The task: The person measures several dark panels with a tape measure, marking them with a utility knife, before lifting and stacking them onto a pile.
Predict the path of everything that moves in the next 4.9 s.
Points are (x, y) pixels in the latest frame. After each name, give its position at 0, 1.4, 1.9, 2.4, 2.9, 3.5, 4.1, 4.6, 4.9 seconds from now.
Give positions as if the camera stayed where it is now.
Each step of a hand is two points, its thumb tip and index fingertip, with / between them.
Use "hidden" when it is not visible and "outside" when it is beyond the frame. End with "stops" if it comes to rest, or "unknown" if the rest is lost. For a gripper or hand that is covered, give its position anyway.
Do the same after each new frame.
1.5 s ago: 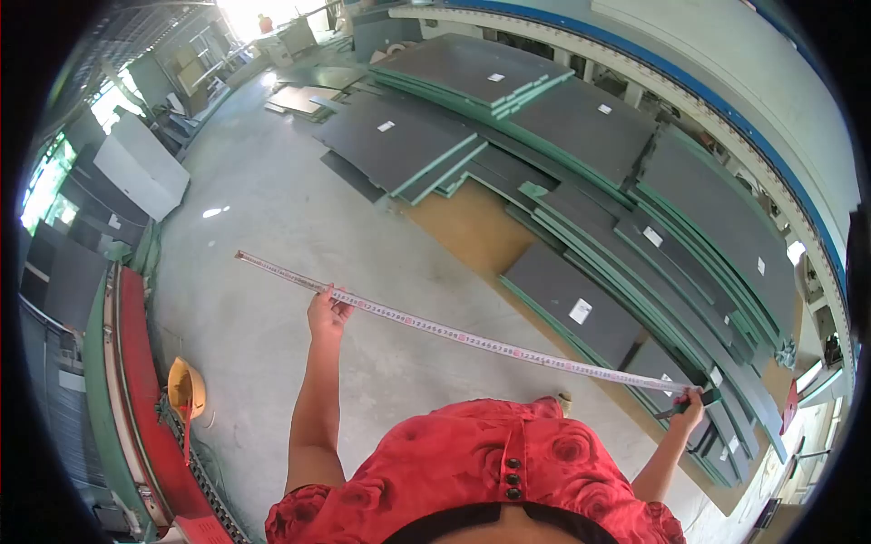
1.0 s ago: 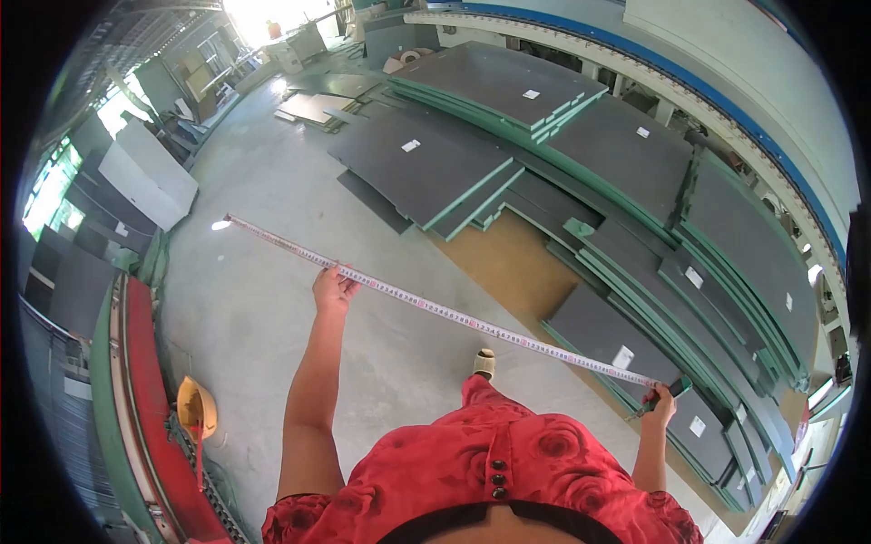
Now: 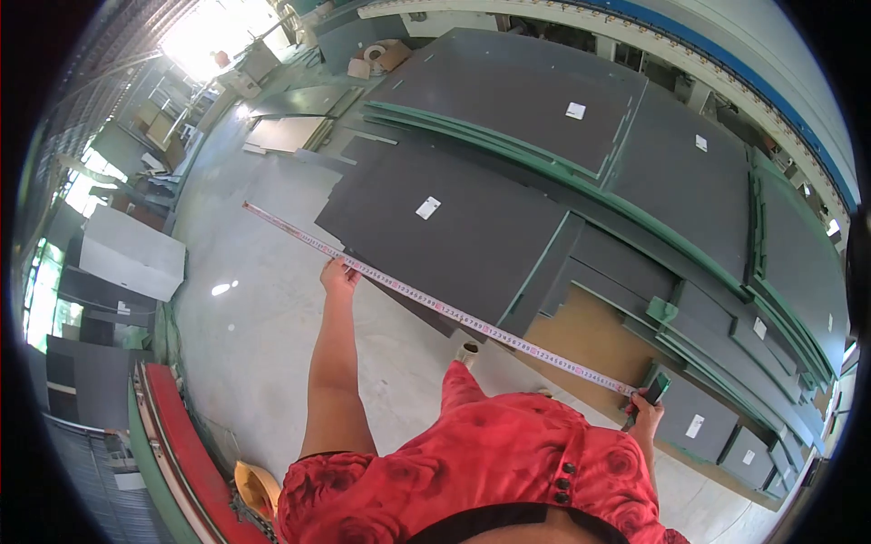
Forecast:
white measuring tape strip: (415, 295) (363, 248) (371, 256) (380, 259) (367, 251) (368, 252) (369, 252) (366, 255) (372, 271)
green and black utility knife: (649, 397) (527, 348) (527, 351) (526, 348) (524, 347) (523, 348) (523, 349) (527, 350) (541, 375)
left hand: (342, 257)/(340, 256) (327, 230)/(325, 228) (323, 228)/(324, 228) (318, 219)/(318, 222) (318, 218)/(317, 220) (317, 219)/(316, 220) (317, 219)/(316, 220) (311, 223)/(315, 223) (308, 232)/(314, 233)
right hand: (635, 395)/(641, 392) (513, 344)/(520, 342) (513, 346)/(519, 345) (514, 344)/(520, 346) (513, 344)/(519, 343) (514, 345)/(519, 344) (513, 345)/(518, 345) (516, 348)/(522, 348) (534, 369)/(536, 367)

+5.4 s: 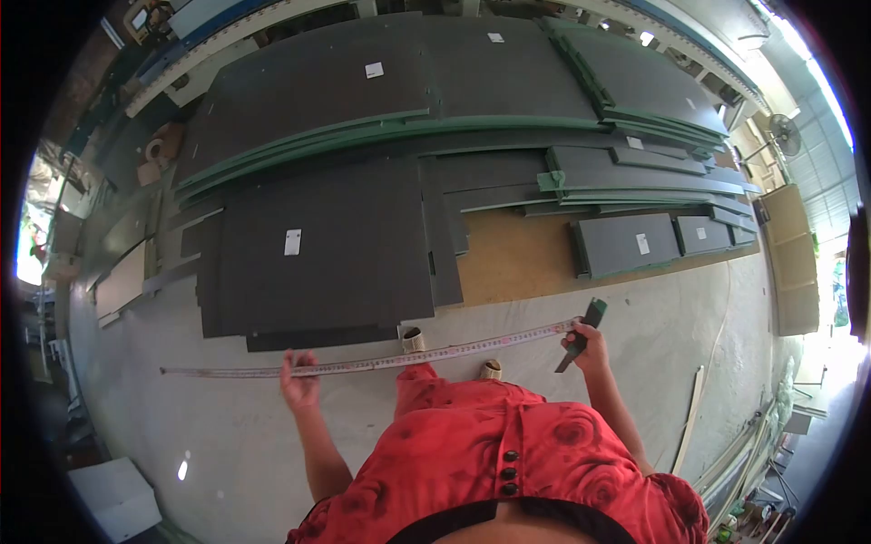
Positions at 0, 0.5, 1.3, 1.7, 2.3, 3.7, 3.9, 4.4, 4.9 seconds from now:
white measuring tape strip: (361, 364) (397, 367) (408, 350) (397, 345) (370, 341) (263, 325) (263, 323) (270, 320) (263, 320)
green and black utility knife: (585, 329) (615, 357) (604, 362) (601, 359) (605, 352) (499, 311) (486, 307) (469, 289) (452, 279)
left hand: (283, 362)/(287, 353) (348, 347)/(350, 339) (345, 320)/(350, 325) (344, 317)/(349, 324) (350, 318)/(353, 322) (216, 329)/(217, 335) (218, 321)/(222, 333) (222, 327)/(226, 330) (220, 329)/(225, 332)
right hand: (578, 325)/(578, 322) (609, 350)/(609, 348) (600, 354)/(599, 352) (594, 354)/(595, 350) (597, 347)/(597, 340) (488, 310)/(492, 301) (473, 306)/(476, 300) (454, 293)/(460, 287) (439, 291)/(445, 284)

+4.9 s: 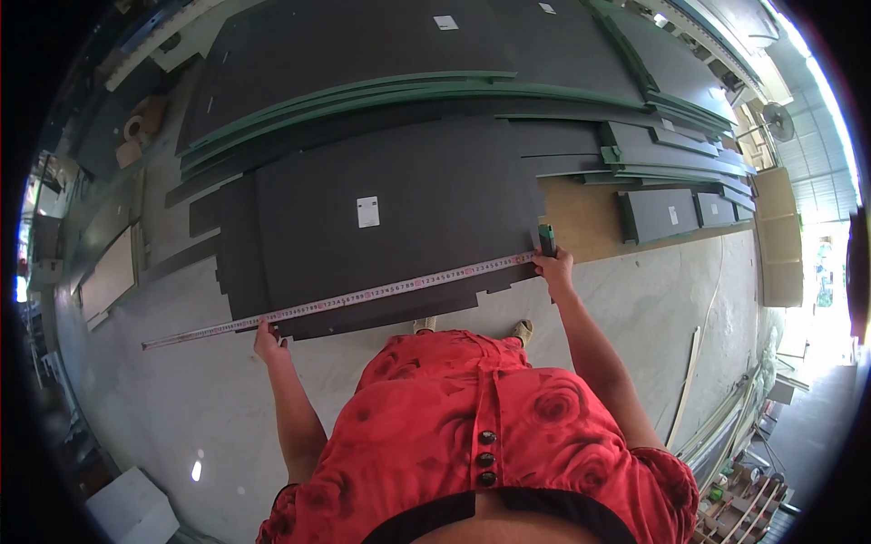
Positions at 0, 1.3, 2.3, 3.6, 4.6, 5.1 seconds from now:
white measuring tape strip: (331, 302) (320, 305) (307, 309) (293, 312) stops
green and black utility knife: (547, 245) (544, 244) (543, 243) (373, 226) (291, 286) (294, 287)
right hand: (535, 257)/(539, 249) (533, 254)/(538, 251) (532, 254)/(536, 251) (373, 200)/(355, 231) (275, 299)/(276, 287) (278, 298)/(278, 286)

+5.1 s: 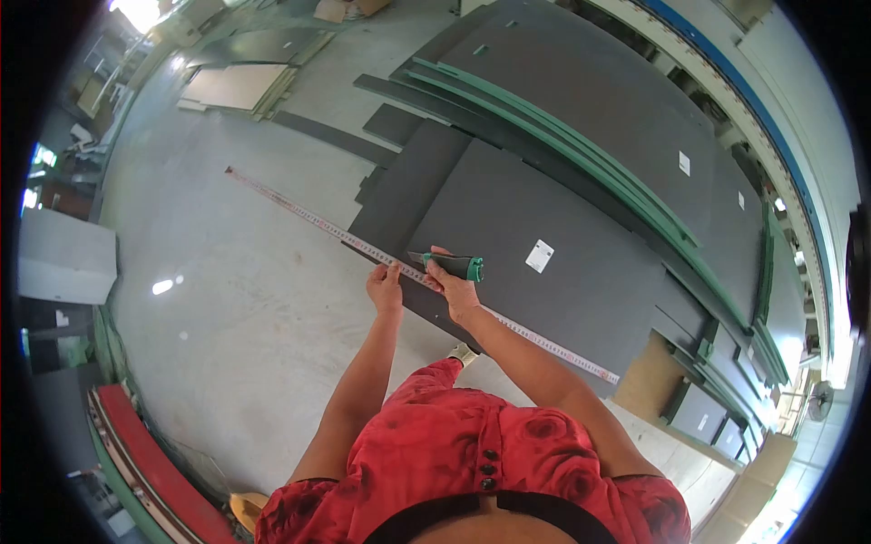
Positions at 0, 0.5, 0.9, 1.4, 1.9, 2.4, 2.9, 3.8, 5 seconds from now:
white measuring tape strip: (408, 271) (438, 289) (460, 297) (453, 293) (446, 291) (478, 258) (463, 239) (464, 241) (446, 234)
green and black utility knife: (452, 265) (654, 345) (631, 392) (631, 397) (627, 375) (649, 340) (646, 337) (645, 336) (636, 251)
left hand: (396, 262)/(397, 270) (395, 264)/(394, 263) (396, 262)/(395, 262) (395, 261)/(394, 262) (395, 262)/(397, 264) (418, 228)/(405, 229) (427, 220)/(416, 226) stops
right hand: (433, 262)/(434, 251) (634, 348)/(636, 341) (621, 387)/(623, 387) (624, 392)/(625, 382) (613, 379)/(617, 380) (634, 346)/(640, 342) (633, 342)/(638, 338) (633, 341)/(637, 338) (641, 236)/(625, 240)

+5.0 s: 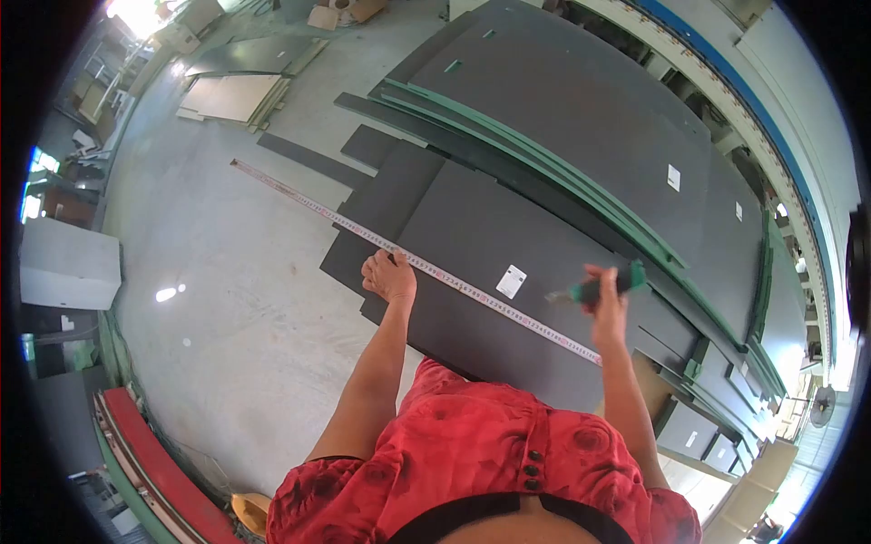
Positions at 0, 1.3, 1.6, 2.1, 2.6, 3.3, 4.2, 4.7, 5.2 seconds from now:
white measuring tape strip: (415, 261) (431, 271) (443, 276) (450, 277) (472, 245) (454, 237) (449, 234) (433, 227) (422, 223)
green and black utility knife: (603, 286) (543, 264) (646, 349) (619, 370) (639, 335) (636, 330) (636, 329) (645, 277) (484, 202)
left hand: (398, 253)/(387, 254) (400, 253)/(388, 255) (400, 252)/(387, 254) (401, 251)/(388, 254) (424, 224)/(408, 223) (421, 221)/(406, 224) stops
right hand: (608, 271)/(592, 273) (531, 257)/(532, 254) (628, 349)/(631, 350) (604, 369)/(609, 374) (627, 335)/(630, 340) (626, 331)/(628, 335) (623, 331)/(627, 336) (637, 266)/(627, 272) (475, 192)/(471, 195)

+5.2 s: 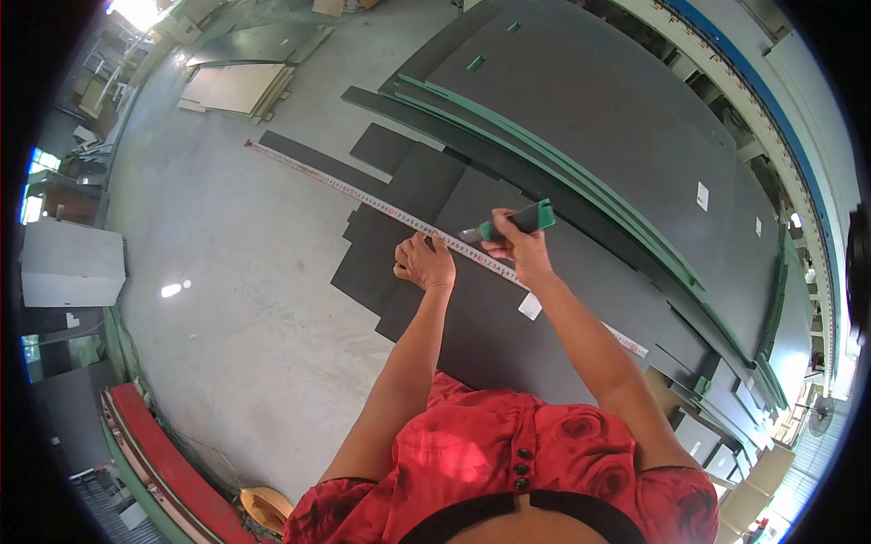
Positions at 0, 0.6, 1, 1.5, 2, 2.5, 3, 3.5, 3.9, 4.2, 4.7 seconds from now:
white measuring tape strip: (442, 238) (429, 230) (450, 242) (487, 261) (500, 257) (509, 232) (503, 230) (496, 227) (494, 228) (505, 214) (498, 199)
green and black utility knife: (514, 224) (497, 222) (654, 310) (658, 363) (659, 349) (667, 315) (667, 314) (666, 313) (667, 314) (671, 307) (673, 303)
left hand: (438, 236)/(422, 236) (437, 235)/(423, 236) (438, 238)/(424, 238) (443, 237)/(425, 238) (447, 231)/(428, 230) (461, 212)/(441, 211) (461, 213)/(445, 213) (459, 213)/(442, 213) (460, 213)/(443, 212) (466, 197)/(450, 196) (474, 191)/(455, 189)
right hand: (506, 215)/(499, 215) (490, 213)/(489, 210) (639, 308)/(643, 304) (647, 361)/(648, 367) (646, 349)/(648, 353) (655, 317)/(658, 322) (657, 316)/(662, 322) (656, 316)/(662, 322) (658, 315)/(663, 322) (660, 307)/(664, 314) (663, 303)/(668, 307)

